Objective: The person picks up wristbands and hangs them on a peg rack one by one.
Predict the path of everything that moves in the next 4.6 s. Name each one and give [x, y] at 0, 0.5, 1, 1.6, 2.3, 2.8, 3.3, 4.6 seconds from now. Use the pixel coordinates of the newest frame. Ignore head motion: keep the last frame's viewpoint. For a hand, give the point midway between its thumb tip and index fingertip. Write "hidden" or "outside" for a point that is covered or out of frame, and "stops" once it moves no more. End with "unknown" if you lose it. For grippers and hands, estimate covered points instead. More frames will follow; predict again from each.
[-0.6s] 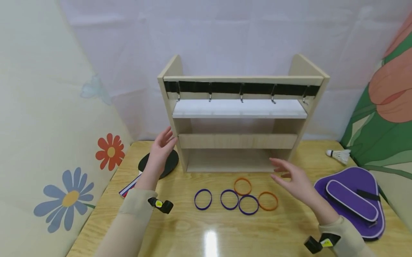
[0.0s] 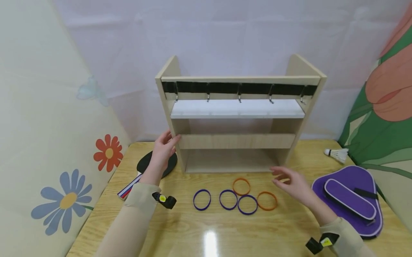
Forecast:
orange wristband: [267, 201] [267, 201] [267, 201] [267, 201] [270, 196] [265, 183] [254, 168] [206, 133]
right hand: [257, 174] [255, 183] [254, 191] [256, 194] [261, 186] [258, 174] [247, 163] [205, 134]

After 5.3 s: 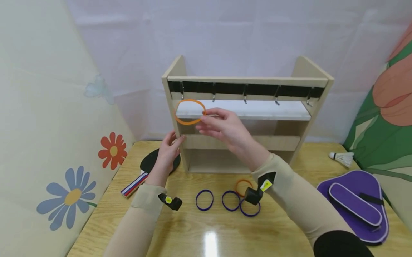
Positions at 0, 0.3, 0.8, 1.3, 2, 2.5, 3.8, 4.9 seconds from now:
right hand: [189, 116] [187, 112] [187, 114] [183, 119] [182, 125] [193, 138] [228, 173] [240, 195]

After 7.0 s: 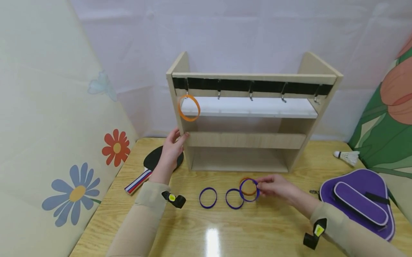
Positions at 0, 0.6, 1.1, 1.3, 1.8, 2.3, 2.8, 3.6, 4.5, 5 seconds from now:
blue wristband: [249, 190] [243, 167] [240, 141] [237, 133] [229, 121] [226, 106] [224, 103] [221, 108] stops
right hand: [242, 183] [239, 165] [235, 143] [232, 136] [225, 127] [220, 115] [217, 113] [214, 117] [218, 140] [231, 157]

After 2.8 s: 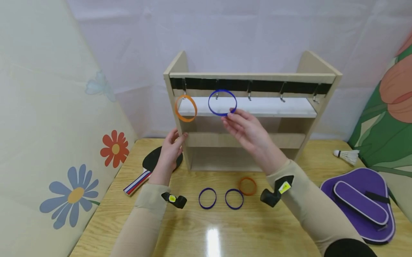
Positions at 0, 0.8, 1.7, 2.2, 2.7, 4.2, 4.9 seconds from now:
right hand: [215, 113] [213, 117] [217, 140] [230, 157] [236, 170] [239, 182] [243, 179]

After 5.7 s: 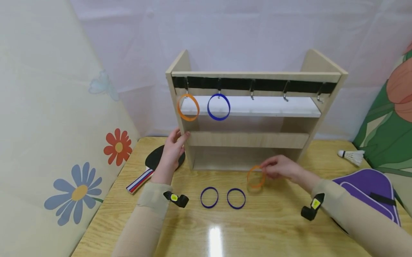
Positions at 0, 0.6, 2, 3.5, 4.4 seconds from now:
orange wristband: [256, 176] [254, 164] [252, 124] [250, 109] [251, 109]
right hand: [248, 169] [247, 156] [248, 118] [245, 104] [246, 119]

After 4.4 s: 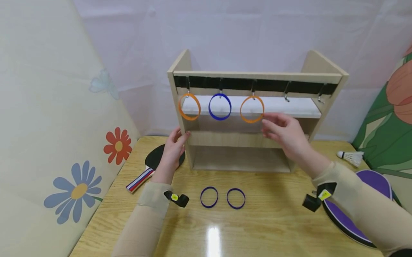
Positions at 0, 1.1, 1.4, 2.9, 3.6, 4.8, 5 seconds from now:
blue wristband: [236, 198] [236, 198] [236, 198] [236, 198] [237, 199] [251, 185] [253, 180]
right hand: [247, 119] [232, 169] [231, 177] [226, 189] [228, 191] [241, 173] [243, 168]

